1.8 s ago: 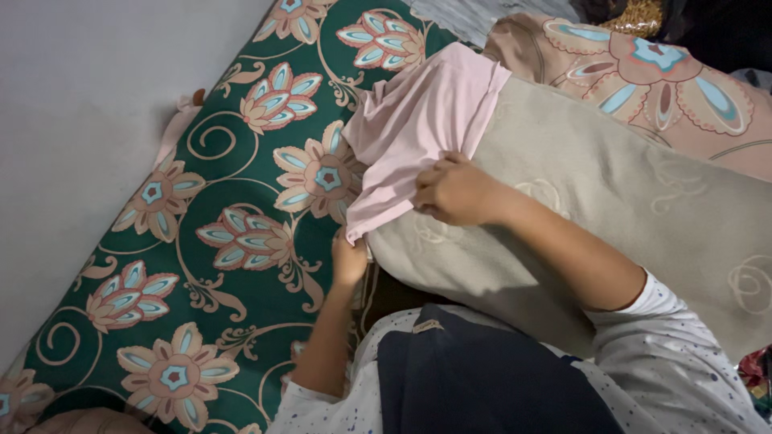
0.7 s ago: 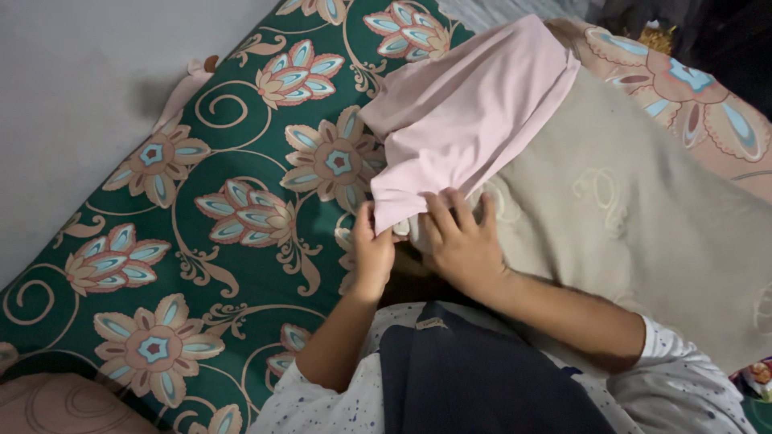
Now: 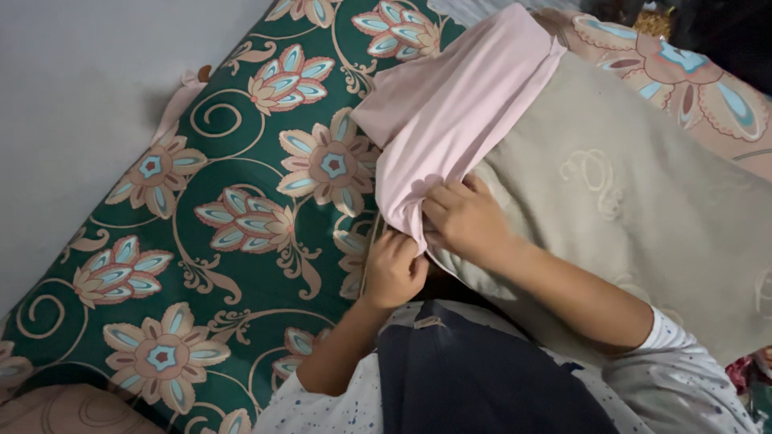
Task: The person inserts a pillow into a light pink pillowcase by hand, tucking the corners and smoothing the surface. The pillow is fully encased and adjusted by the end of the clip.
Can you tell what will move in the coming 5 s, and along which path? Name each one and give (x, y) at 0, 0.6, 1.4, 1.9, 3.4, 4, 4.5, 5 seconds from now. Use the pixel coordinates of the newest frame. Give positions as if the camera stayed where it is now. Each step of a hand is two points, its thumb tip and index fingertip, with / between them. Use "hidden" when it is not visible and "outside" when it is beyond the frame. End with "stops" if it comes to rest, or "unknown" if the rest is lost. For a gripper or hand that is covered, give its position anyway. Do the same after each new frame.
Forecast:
light pink pillowcase: (452, 115) (448, 130) (452, 142) (450, 144) (469, 174) (482, 181) (483, 190) (442, 161)
beige pillow: (597, 199) (607, 207) (606, 220) (602, 233) (606, 261) (616, 262) (605, 265) (596, 266)
left hand: (419, 253)/(418, 245) (440, 259)/(446, 248) (471, 242)/(468, 238) (476, 272)/(476, 265) (508, 92)/(516, 72) (560, 61)/(561, 56) (594, 103)/(598, 96) (558, 173)/(557, 126)
right hand: (430, 238)/(426, 206) (471, 214)/(464, 198) (510, 188)/(510, 171) (527, 130)/(513, 110) (564, 111)/(558, 122) (550, 151)/(547, 123) (542, 154)/(534, 143) (558, 167)/(562, 170)

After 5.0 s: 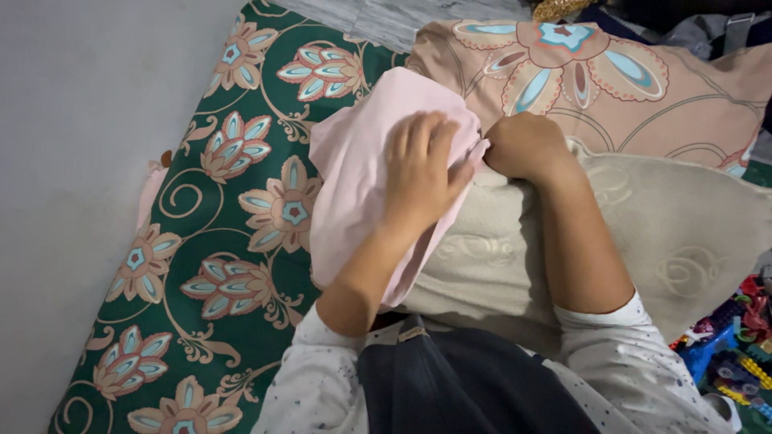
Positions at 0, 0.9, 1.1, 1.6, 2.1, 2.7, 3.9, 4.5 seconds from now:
light pink pillowcase: (374, 181) (392, 172) (396, 169) (399, 168) (405, 166) (409, 164) (412, 162) (402, 160)
beige pillow: (555, 235) (564, 230) (563, 231) (564, 224) (562, 225) (573, 222) (573, 212) (559, 206)
left hand: (477, 165)/(458, 123) (468, 223)/(463, 203) (438, 241)/(432, 231) (457, 265)/(446, 265) (416, 279)/(408, 276) (433, 290)/(419, 291) (415, 290)/(409, 286) (408, 296)/(396, 291)
right hand: (490, 150)/(497, 151) (475, 169)/(459, 162) (487, 161)/(475, 151) (464, 242)/(444, 227) (473, 230)/(472, 220) (437, 272)/(416, 252) (429, 282)/(418, 249) (428, 267)/(414, 244)

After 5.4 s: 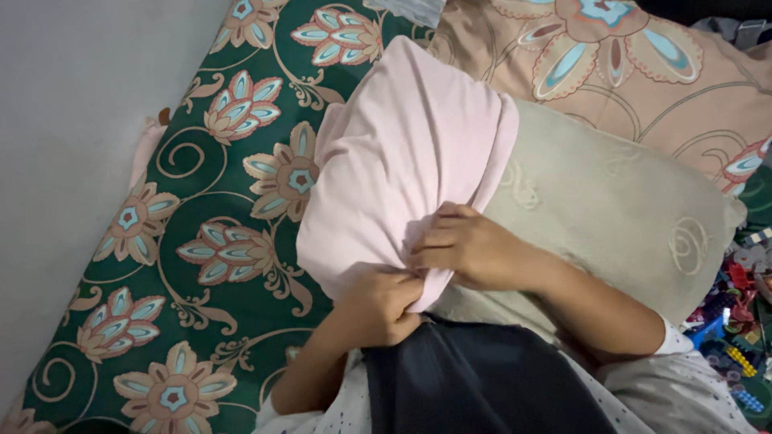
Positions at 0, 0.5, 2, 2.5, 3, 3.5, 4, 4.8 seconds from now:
light pink pillowcase: (404, 163) (420, 159) (414, 164) (424, 170) (427, 174) (424, 191) (429, 188) (445, 195)
beige pillow: (573, 211) (573, 215) (566, 221) (573, 233) (569, 241) (572, 238) (573, 238) (580, 256)
left hand: (414, 313)/(408, 302) (410, 285)/(401, 278) (451, 254)/(440, 238) (447, 247)/(444, 245) (452, 244)/(449, 242) (481, 145)/(478, 107) (488, 116)/(491, 113) (533, 135)/(527, 133)
right hand: (440, 277)/(415, 266) (478, 254)/(460, 249) (491, 214)/(472, 204) (526, 212)/(503, 177) (524, 135)/(503, 129) (515, 140)/(507, 132) (519, 147)/(515, 139) (521, 147)/(505, 112)

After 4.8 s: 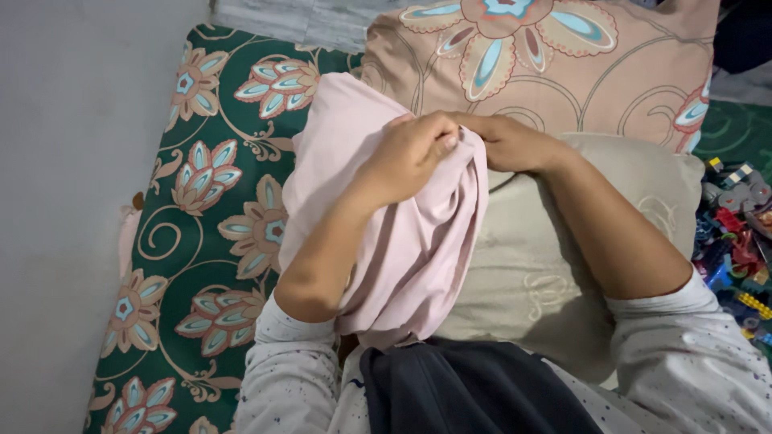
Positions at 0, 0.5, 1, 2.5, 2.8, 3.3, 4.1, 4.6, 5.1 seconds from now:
light pink pillowcase: (392, 215) (392, 220) (390, 217) (385, 195) (387, 196) (400, 187) (385, 195) (388, 195) (377, 191)
beige pillow: (537, 241) (538, 246) (534, 245) (542, 238) (538, 237) (541, 241) (540, 234) (538, 234) (533, 223)
left hand: (454, 140)/(450, 138) (476, 137)/(475, 133) (417, 131)/(406, 125) (432, 221)/(432, 211) (474, 239)/(472, 233) (412, 236)/(385, 208) (421, 230)/(416, 230) (402, 284)/(384, 277) (408, 286)/(397, 287)
right hand: (453, 151)/(430, 121) (457, 153)/(442, 138) (460, 154)/(451, 158) (503, 178)/(480, 148) (484, 173)/(475, 163) (504, 150)/(517, 151) (463, 194)/(457, 186) (474, 175)/(474, 169) (432, 264)/(407, 248)

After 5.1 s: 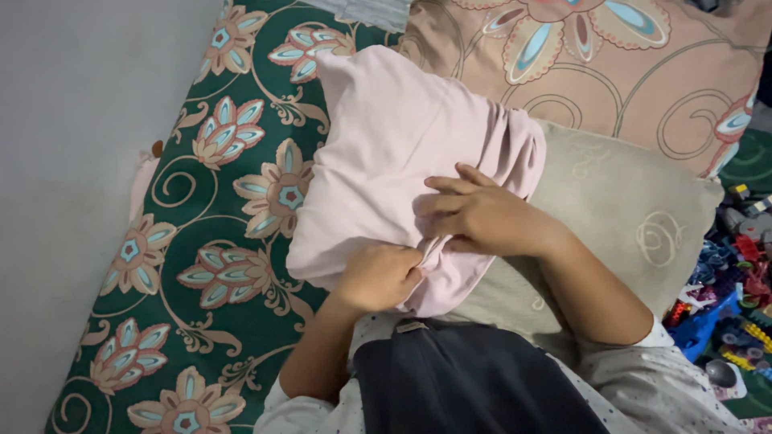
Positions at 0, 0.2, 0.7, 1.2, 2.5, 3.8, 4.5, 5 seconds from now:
beige pillow: (561, 223) (560, 221) (566, 217) (560, 219) (550, 223) (544, 228) (546, 237) (558, 236)
left hand: (421, 271)/(410, 271) (435, 273)/(422, 272) (442, 264)/(435, 264) (403, 286)/(390, 272) (415, 285)/(401, 268) (428, 250)/(412, 236) (431, 229)/(431, 199) (437, 200)/(430, 183)
right hand: (451, 251)/(427, 232) (454, 247)/(443, 237) (454, 272)/(416, 238) (466, 248)/(449, 239) (464, 256)/(450, 251) (463, 201)/(452, 187) (487, 162)/(459, 141) (467, 155)/(455, 143)

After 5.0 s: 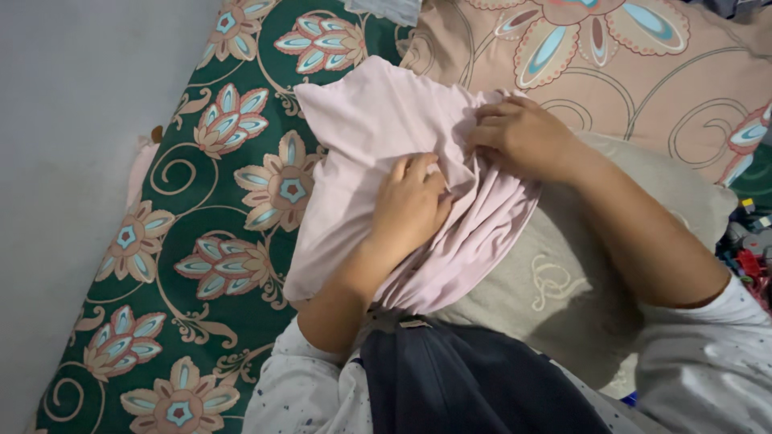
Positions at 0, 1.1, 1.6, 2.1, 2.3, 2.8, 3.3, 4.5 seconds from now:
light pink pillowcase: (410, 181) (431, 189) (450, 132) (415, 160) (417, 193) (410, 200) (403, 202) (409, 209)
beige pillow: (567, 241) (571, 248) (621, 218) (622, 241) (616, 262) (603, 280) (592, 286) (591, 286)
left hand: (447, 199)/(441, 182) (461, 105)/(462, 106) (484, 99)/(484, 91) (475, 190)/(467, 142) (460, 232)/(458, 207) (467, 247)/(470, 230) (489, 245)/(495, 222) (448, 265)/(443, 253)
right hand: (480, 155)/(469, 143) (505, 134)/(490, 108) (543, 126)/(534, 87) (498, 216)/(486, 168) (493, 248)/(464, 218) (486, 242)/(482, 230) (505, 225)/(479, 198) (508, 236)/(492, 210)

